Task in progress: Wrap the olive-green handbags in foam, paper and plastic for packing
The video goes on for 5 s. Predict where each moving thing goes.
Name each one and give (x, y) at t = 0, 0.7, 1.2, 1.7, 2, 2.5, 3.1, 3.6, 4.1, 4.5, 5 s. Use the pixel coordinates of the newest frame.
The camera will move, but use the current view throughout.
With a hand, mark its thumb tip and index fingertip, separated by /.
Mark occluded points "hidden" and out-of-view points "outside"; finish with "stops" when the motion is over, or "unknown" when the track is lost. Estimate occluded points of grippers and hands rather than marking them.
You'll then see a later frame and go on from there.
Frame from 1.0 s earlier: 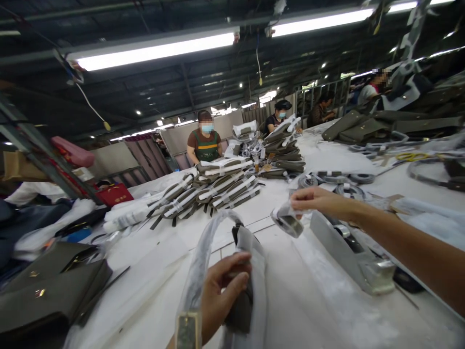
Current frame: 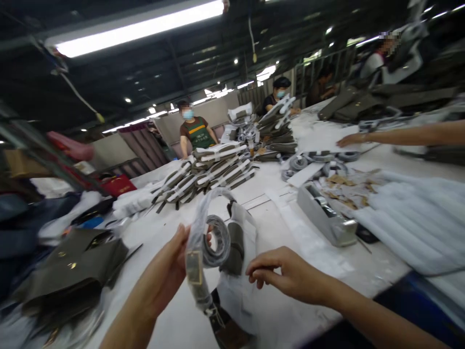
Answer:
olive handbag wrapped in white paper: (232, 260) (233, 247) (230, 243) (228, 238) (220, 242) (221, 257) (219, 267) (221, 280) (226, 279) (230, 281) (236, 260)
coiled strap in plastic wrap: (214, 241) (218, 229) (218, 232) (218, 234) (213, 232) (216, 232) (211, 239) (222, 236) (229, 235) (237, 235) (234, 239)
small brown and white paper strip: hidden hidden hidden hidden (281, 186) (277, 238) (262, 237) (234, 243) (231, 238) (228, 234) (216, 236)
left hand: (193, 226)/(209, 227) (202, 224)/(195, 209) unknown
right hand: (256, 276)/(249, 281) (323, 194)/(316, 193) (281, 191)/(281, 187) (281, 193)/(281, 188) (272, 173)/(270, 173) (277, 239)/(272, 230) (272, 245)/(273, 245) (236, 248)/(242, 251) (230, 245)/(230, 246) (235, 241)/(224, 235) (236, 252)/(226, 239)

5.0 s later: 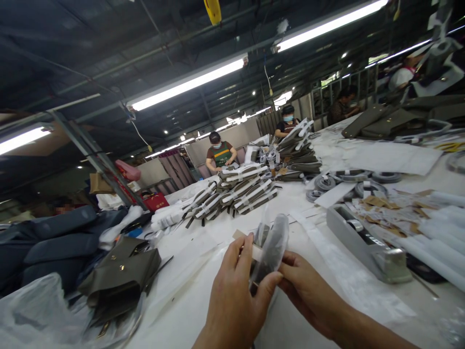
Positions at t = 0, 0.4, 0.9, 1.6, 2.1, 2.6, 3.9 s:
olive handbag wrapped in white paper: (265, 267) (268, 273) (265, 280) (265, 275) (265, 277) (256, 293) (271, 264)
small brown and white paper strip: (247, 244) (245, 241) (244, 248) (254, 255) (252, 253) (261, 262) (263, 264)
left hand: (269, 271)/(251, 236) (272, 288)/(255, 247) (256, 271)/(254, 247) (248, 267)/(231, 243) (260, 266)/(260, 263) (257, 258)/(258, 258) (252, 272)/(257, 257)
right hand: (265, 258)/(256, 248) (266, 262)/(255, 251) (269, 266)/(252, 259) (268, 261)/(252, 259) (269, 263)/(254, 260) (288, 262)/(269, 260) (265, 261)/(266, 276)

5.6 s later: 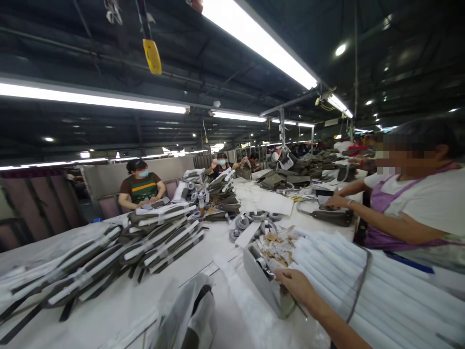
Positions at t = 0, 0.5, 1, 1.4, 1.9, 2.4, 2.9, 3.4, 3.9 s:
coiled strap in plastic wrap: hidden hidden (153, 347) outside outside (172, 346) (177, 341) (187, 347) outside
piece of clear tape: hidden (283, 282) (280, 304) outside outside outside hidden hidden hidden
right hand: (272, 270)/(278, 288) (286, 276)/(285, 283) (283, 312)/(281, 318) outside outside outside outside/(185, 319) outside/(174, 336) (167, 348)/(171, 325)

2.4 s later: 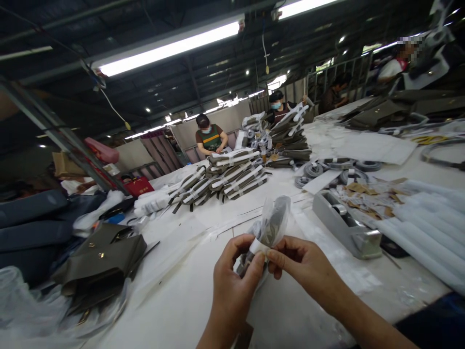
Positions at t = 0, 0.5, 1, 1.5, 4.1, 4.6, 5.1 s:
olive handbag wrapped in white paper: (262, 260) (261, 258) (269, 250) (259, 268) (233, 151) stops
coiled strap in plastic wrap: (263, 238) (265, 237) (273, 242) (263, 240) hidden hidden hidden
small brown and white paper strip: (259, 248) (260, 247) (269, 255) (259, 249) hidden hidden hidden
olive handbag with gold clasp: (102, 255) (102, 255) (102, 255) (102, 255) (102, 255) (104, 247) (174, 213)
left hand: (259, 253)/(252, 242) (259, 251)/(252, 241) (269, 258)/(262, 247) (245, 251)/(250, 242) (145, 233)/(129, 230) (93, 239)/(93, 242) (161, 205)/(165, 206)
right hand: (266, 252)/(270, 263) (271, 249)/(268, 227) (271, 252)/(260, 234) (262, 238)/(258, 227) unknown

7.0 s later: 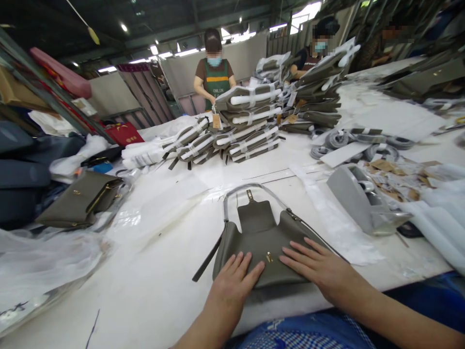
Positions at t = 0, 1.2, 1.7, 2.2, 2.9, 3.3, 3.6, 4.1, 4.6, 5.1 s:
olive handbag with gold clasp: (267, 250) (262, 253) (262, 241) (262, 232) (252, 243) (254, 246) (258, 242) (261, 243) stops
white wrapping paper sheet: (167, 208) (167, 208) (153, 212) (162, 200) (253, 251) (261, 245) (269, 250) (269, 246) (272, 246) (272, 244)
left hand: (245, 276)/(263, 261) (276, 294)/(269, 258) unknown
right hand: (311, 265)/(279, 255) (202, 205)/(192, 201) (182, 204)/(180, 199) (193, 169)/(187, 166) (292, 268)/(277, 258) (276, 258)/(268, 246) (289, 267)/(265, 252) (288, 252)/(262, 255) (287, 256)/(263, 256) (286, 254)/(269, 248)

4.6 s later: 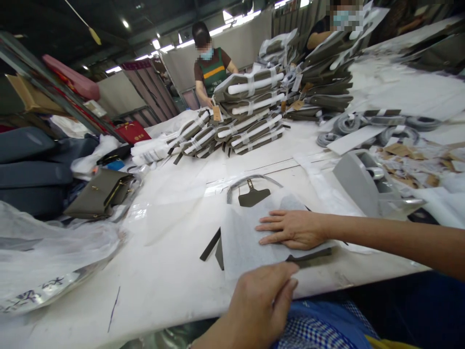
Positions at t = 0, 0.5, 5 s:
left hand: (289, 282)/(297, 266) (259, 242)/(261, 225) unknown
right hand: (285, 244)/(261, 244) (283, 242)/(267, 236) unknown

